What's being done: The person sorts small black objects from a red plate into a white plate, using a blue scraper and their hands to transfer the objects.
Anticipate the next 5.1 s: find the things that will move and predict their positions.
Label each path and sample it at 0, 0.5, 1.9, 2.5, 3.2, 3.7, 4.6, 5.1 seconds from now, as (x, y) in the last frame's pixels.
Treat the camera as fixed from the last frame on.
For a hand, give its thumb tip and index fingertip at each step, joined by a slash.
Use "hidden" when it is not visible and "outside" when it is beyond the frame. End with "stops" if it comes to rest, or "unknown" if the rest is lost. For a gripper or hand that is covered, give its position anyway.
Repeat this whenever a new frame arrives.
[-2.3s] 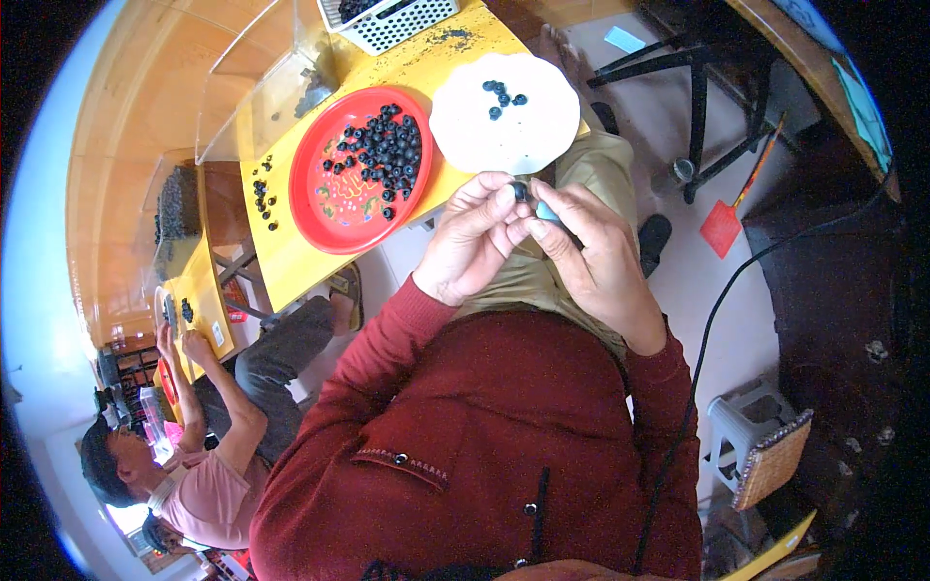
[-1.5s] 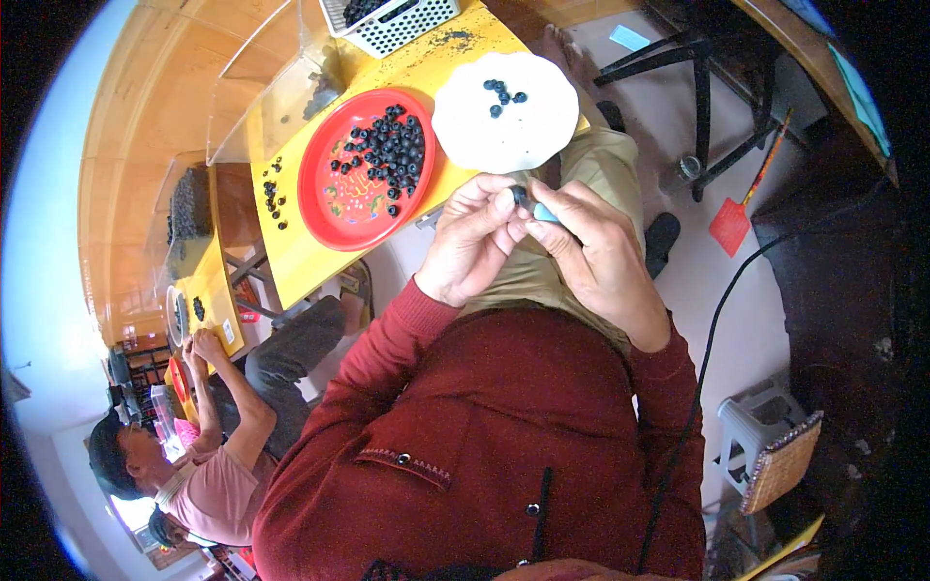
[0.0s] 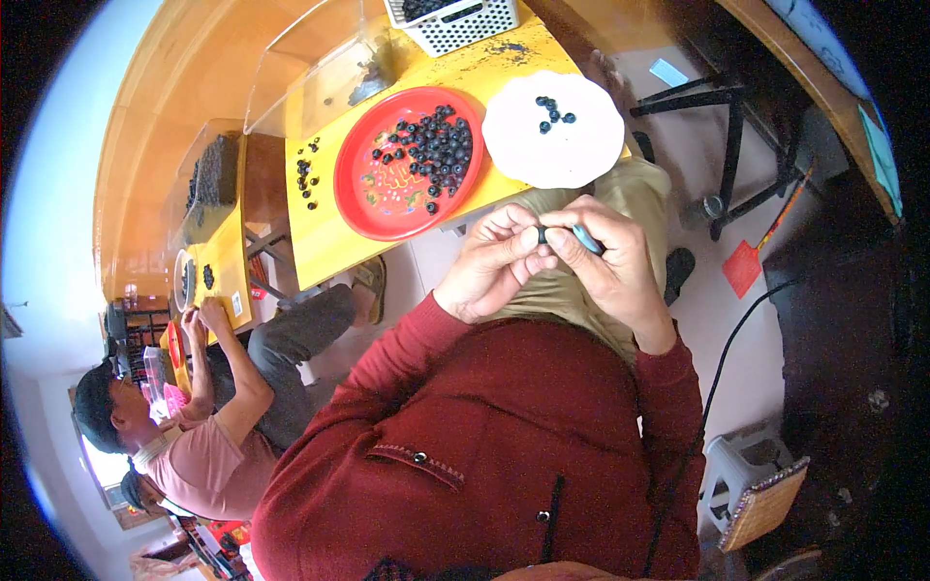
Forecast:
blue craft knife: (584, 237) (478, 140) (554, 144) (554, 147) (589, 213) (602, 238) (661, 265) (639, 242)
small black bead: (541, 234) (452, 142) hidden hidden hidden hidden hidden hidden
small black bead: (545, 126) hidden hidden hidden (539, 202) (559, 213) (612, 253) (588, 239)
left hand: (525, 231)/(530, 228) (491, 210)/(506, 210) (541, 236)/(547, 235) (534, 226)/(540, 226) (522, 200)/(537, 190) (537, 207)/(553, 198) (596, 241)/(605, 227) (578, 245)/(589, 227)
right hand: (550, 239)/(549, 219) (451, 154)/(465, 136) (559, 151)/(561, 140) (561, 158)/(565, 142) (549, 215)/(548, 191) (563, 230)/(563, 203) (622, 253)/(623, 239) (595, 238)/(600, 235)

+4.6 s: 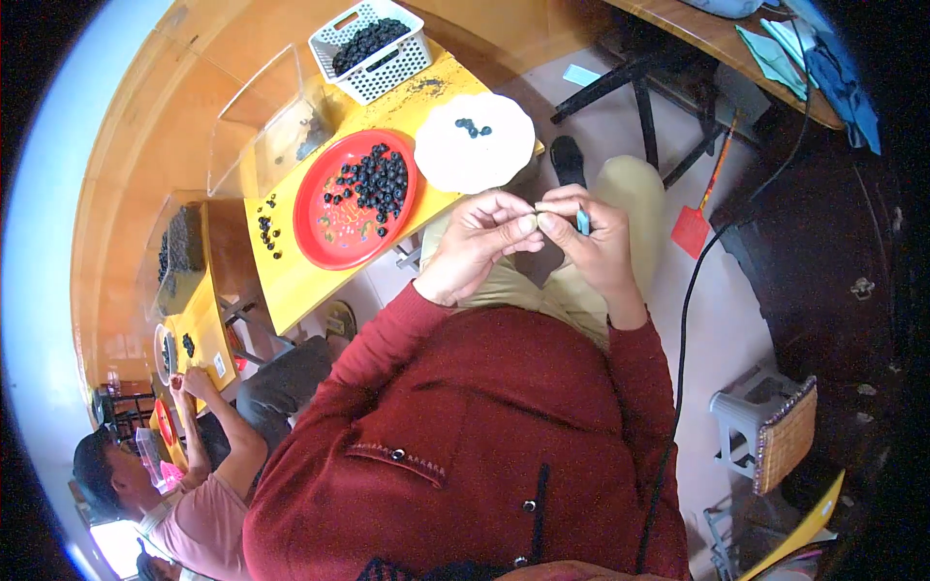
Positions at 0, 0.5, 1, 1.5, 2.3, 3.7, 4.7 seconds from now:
blue craft knife: (583, 219) (558, 206) (544, 203) (513, 177) (453, 181) (484, 186) (444, 153)
small black bead: (535, 218) (514, 215) (497, 206) (469, 195) (442, 180) (455, 184) (423, 160)
left hand: (520, 214)/(526, 203) (508, 224)/(514, 207) (480, 210)/(486, 199) (454, 199)/(461, 187) (426, 185)/(430, 173) (442, 189)/(449, 177) (464, 232)/(474, 233)
right hand: (546, 219)/(544, 208) (519, 213)/(524, 211) (502, 215)/(504, 201) (476, 190)/(475, 191) (451, 186)/(450, 171) (458, 192)/(458, 173) (424, 166)/(427, 151)

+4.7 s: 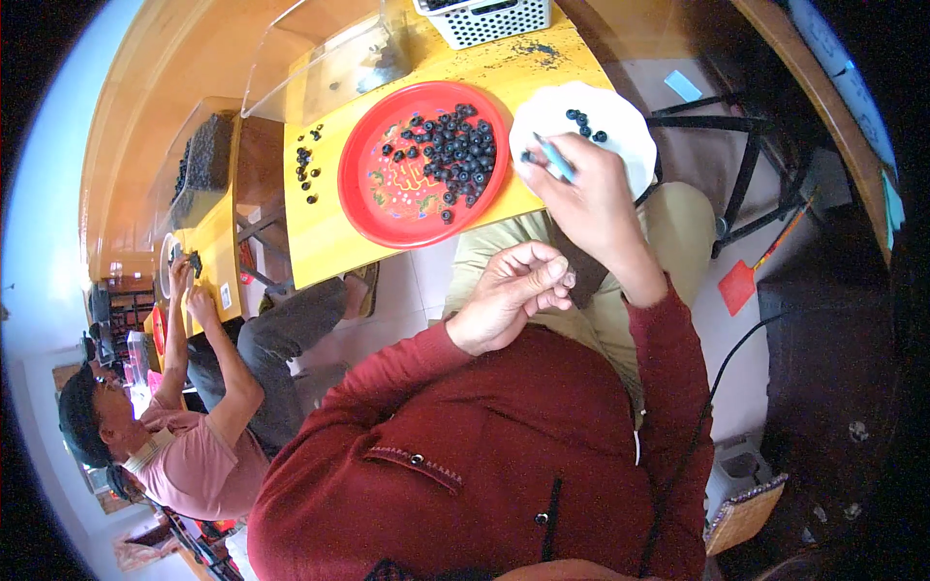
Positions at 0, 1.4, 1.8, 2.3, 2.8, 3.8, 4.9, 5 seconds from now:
blue craft knife: (557, 158) (615, 204) (618, 243) (641, 247) (656, 251) (626, 263) (664, 244) (662, 247)
small black bead: (600, 137) (583, 197) (578, 236) (588, 239) (593, 248) (597, 237) (595, 254) (596, 247)
left hand: (550, 260)/(559, 263) (558, 243)/(564, 233) (556, 227)/(569, 222) (571, 235)/(580, 227) (580, 242)/(589, 236) (585, 233)/(598, 227) (587, 255)/(599, 248) (588, 248)/(599, 240)
right hand: (528, 166)/(534, 147) (586, 205)/(592, 183) (575, 248)/(582, 222) (594, 255)/(592, 235) (619, 246)/(604, 246) (624, 274)/(628, 237) (662, 252)/(661, 226) (660, 260)/(659, 228)

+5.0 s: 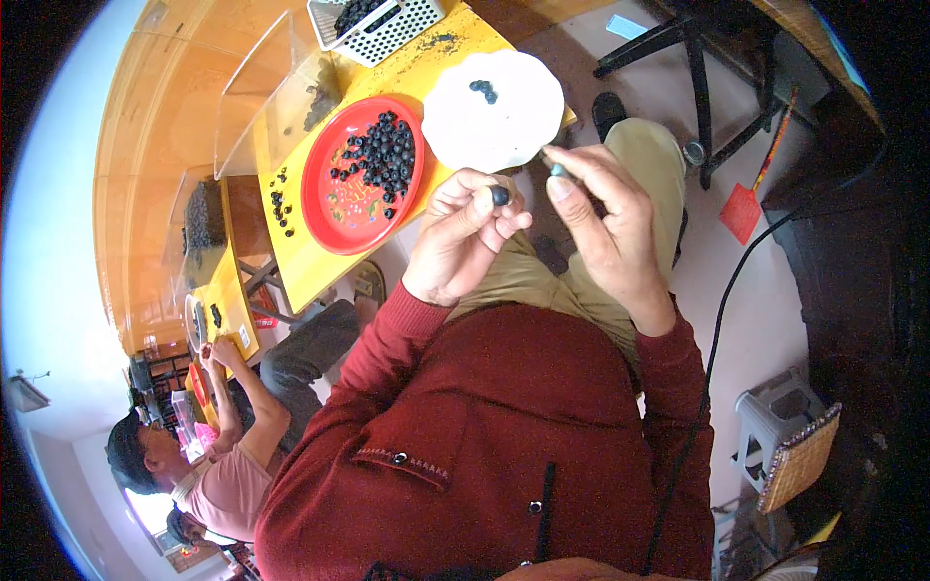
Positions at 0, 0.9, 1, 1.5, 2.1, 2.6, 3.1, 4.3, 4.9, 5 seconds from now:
blue craft knife: (558, 170) (537, 202) (526, 182) (465, 90) (503, 90) (517, 148) (512, 193) (555, 203) (529, 202) (530, 202)
small black bead: (491, 96) (491, 96) (491, 96) (494, 98) (498, 100) (468, 159) (462, 187) (496, 183) stops
left hand: (480, 197)/(492, 186) (476, 201)/(488, 196) (469, 197)/(484, 196) (473, 216)/(483, 220) (493, 227)/(496, 229) (449, 191)/(461, 167) (457, 197)/(468, 172) (482, 189)/(495, 178) stops
right hand: (557, 183)/(550, 153) (492, 219)/(493, 202) (480, 201)/(485, 184) (446, 103)/(454, 93) (508, 102)/(515, 91) (483, 171)/(484, 146) (479, 198)/(460, 165) (511, 203)/(518, 184) (516, 210)/(516, 179) (517, 211)/(516, 180)

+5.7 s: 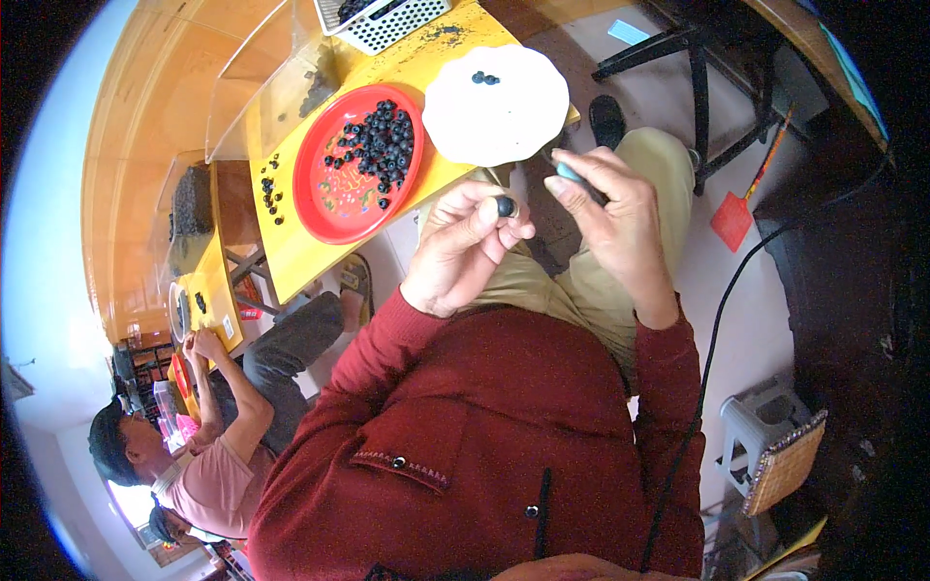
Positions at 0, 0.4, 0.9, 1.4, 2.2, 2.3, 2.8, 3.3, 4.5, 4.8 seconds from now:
blue craft knife: (571, 174) (563, 217) (554, 212) (405, 120) (507, 85) (508, 93) (511, 105) (512, 156) (506, 172) (513, 176)
small black bead: (504, 206) (519, 209) (509, 220) (386, 127) hidden hidden hidden hidden hidden hidden
small black bead: (491, 80) (491, 80) (491, 80) (491, 80) (498, 91) (498, 100) (496, 106) (464, 153) (488, 165) (494, 170)
left hand: (485, 202)/(500, 192) (502, 206)/(505, 194) (495, 213)/(492, 209) (468, 203)/(477, 208) (481, 219)/(481, 224) (479, 215)/(480, 223) (462, 195)/(466, 198) (451, 165)/(463, 142) (471, 168)/(482, 159) (476, 171)/(487, 162)
right hand: (558, 181)/(559, 159) (519, 224)/(519, 200) (512, 227)/(509, 217) (385, 135)/(394, 114) (506, 94)/(515, 86) (508, 100)/(516, 93) (519, 112)/(517, 99) (480, 166)/(486, 155) (506, 180)/(503, 155) (513, 184)/(508, 161)

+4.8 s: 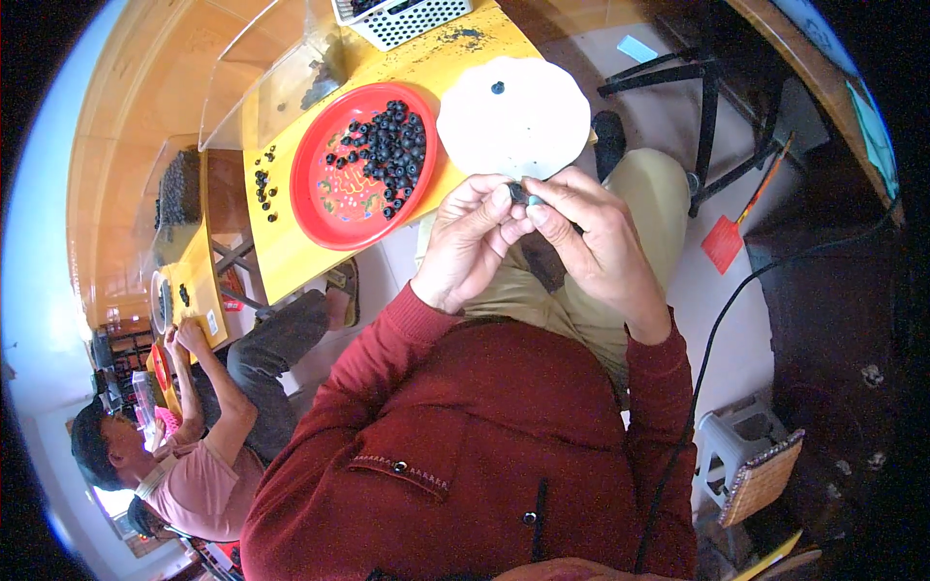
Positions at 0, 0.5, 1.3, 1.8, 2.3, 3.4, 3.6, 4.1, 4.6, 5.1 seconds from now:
blue craft knife: (536, 202) (560, 187) (565, 224) (437, 128) (516, 87) (532, 207) (550, 214) (569, 223) (558, 232) (564, 239)
small black bead: (514, 192) (512, 206) (523, 231) (404, 136) hidden hidden hidden hidden hidden hidden
small black bead: (497, 87) (497, 87) (497, 87) (497, 87) (501, 89) (486, 208) (499, 206) (522, 215) (522, 214) (527, 223)
left hand: (496, 191)/(507, 182) (497, 206)/(509, 195) (510, 222)/(510, 211) (484, 216)/(492, 227) (491, 227)/(493, 238) (472, 206)/(488, 194) (484, 208)/(503, 192) (497, 212)/(511, 205) (507, 215)/(517, 201) (511, 225)/(522, 209)
right hand: (537, 211)/(532, 185) (566, 197)/(554, 173) (531, 233)/(528, 230) (418, 147)/(435, 136) (512, 93)/(510, 76) (489, 209)/(494, 195) (502, 215)/(508, 199) (524, 227)/(526, 203) (537, 243)/(540, 206) (547, 248)/(551, 216)

